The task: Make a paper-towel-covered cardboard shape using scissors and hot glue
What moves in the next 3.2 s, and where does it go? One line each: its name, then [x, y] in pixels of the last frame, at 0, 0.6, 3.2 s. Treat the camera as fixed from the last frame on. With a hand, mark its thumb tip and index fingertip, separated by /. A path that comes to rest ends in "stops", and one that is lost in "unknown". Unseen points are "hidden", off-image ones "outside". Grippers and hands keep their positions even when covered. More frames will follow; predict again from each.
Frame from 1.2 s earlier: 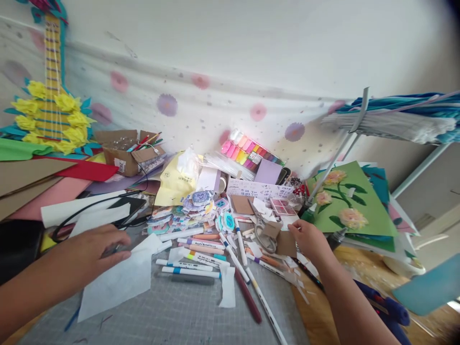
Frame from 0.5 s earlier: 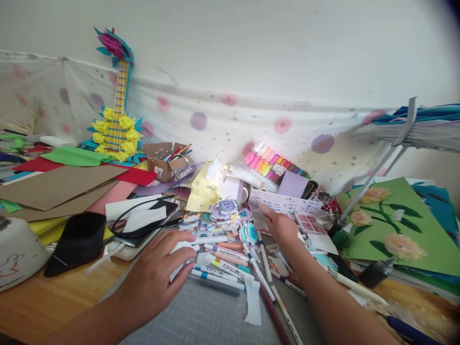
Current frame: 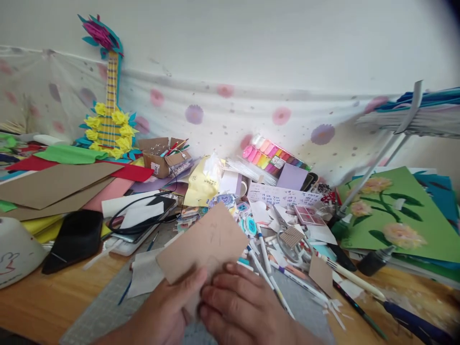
brown cardboard piece marked 1.47: [201, 251] [200, 244] [189, 227]
left hand: [206, 260]/[219, 258] [203, 257]/[205, 253] [184, 237]/[179, 218]
right hand: [220, 312]/[208, 304] [297, 243]/[295, 230] unknown

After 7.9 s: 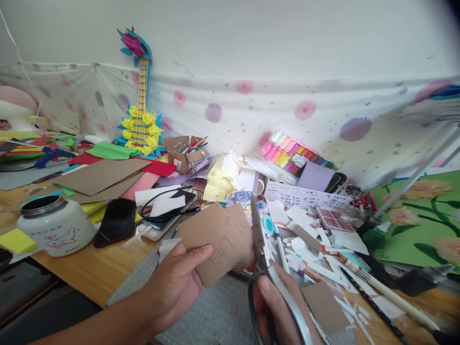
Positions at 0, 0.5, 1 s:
large silver scissors: [264, 268] [292, 252] [294, 256]
brown cardboard piece marked 1.47: [208, 241] [204, 224] [180, 193]
small brown cardboard cutout: [241, 235] [258, 269] [258, 263]
left hand: [213, 243]/[215, 218] [205, 223]/[209, 215] [224, 252]/[222, 259]
right hand: [258, 279]/[248, 277] [272, 257]/[268, 244] [272, 254]/[274, 245]

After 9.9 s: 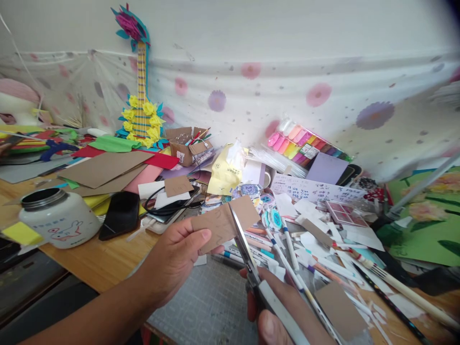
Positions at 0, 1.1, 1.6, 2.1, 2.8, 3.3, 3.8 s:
large silver scissors: [256, 280] hidden hidden [272, 267] [298, 258] stops
small brown cardboard cutout: [224, 224] [219, 229] [221, 231] [188, 203] [251, 272] [252, 269] [252, 267]
left hand: [217, 230]/[224, 225] [208, 237]/[220, 222] [215, 233]/[222, 220] [192, 207]/[192, 199] [247, 281]/[250, 271] [248, 272]/[234, 277] [248, 268]/[233, 275]

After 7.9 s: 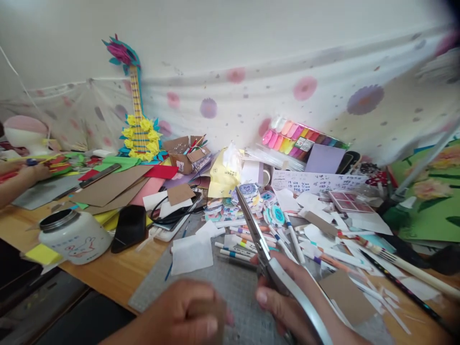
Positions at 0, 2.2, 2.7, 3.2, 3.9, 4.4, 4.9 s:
large silver scissors: [267, 264] hidden hidden hidden [279, 256] [274, 255] [279, 262]
small brown cardboard cutout: [207, 318] [205, 255] [198, 257] [198, 283] [244, 287] [241, 291] [232, 279]
left hand: [231, 298]/[234, 311] [214, 245]/[221, 254] [209, 249]/[210, 262] [212, 285]/[212, 293] [256, 284]/[261, 299] [254, 289]/[259, 295] [244, 279]/[241, 289]

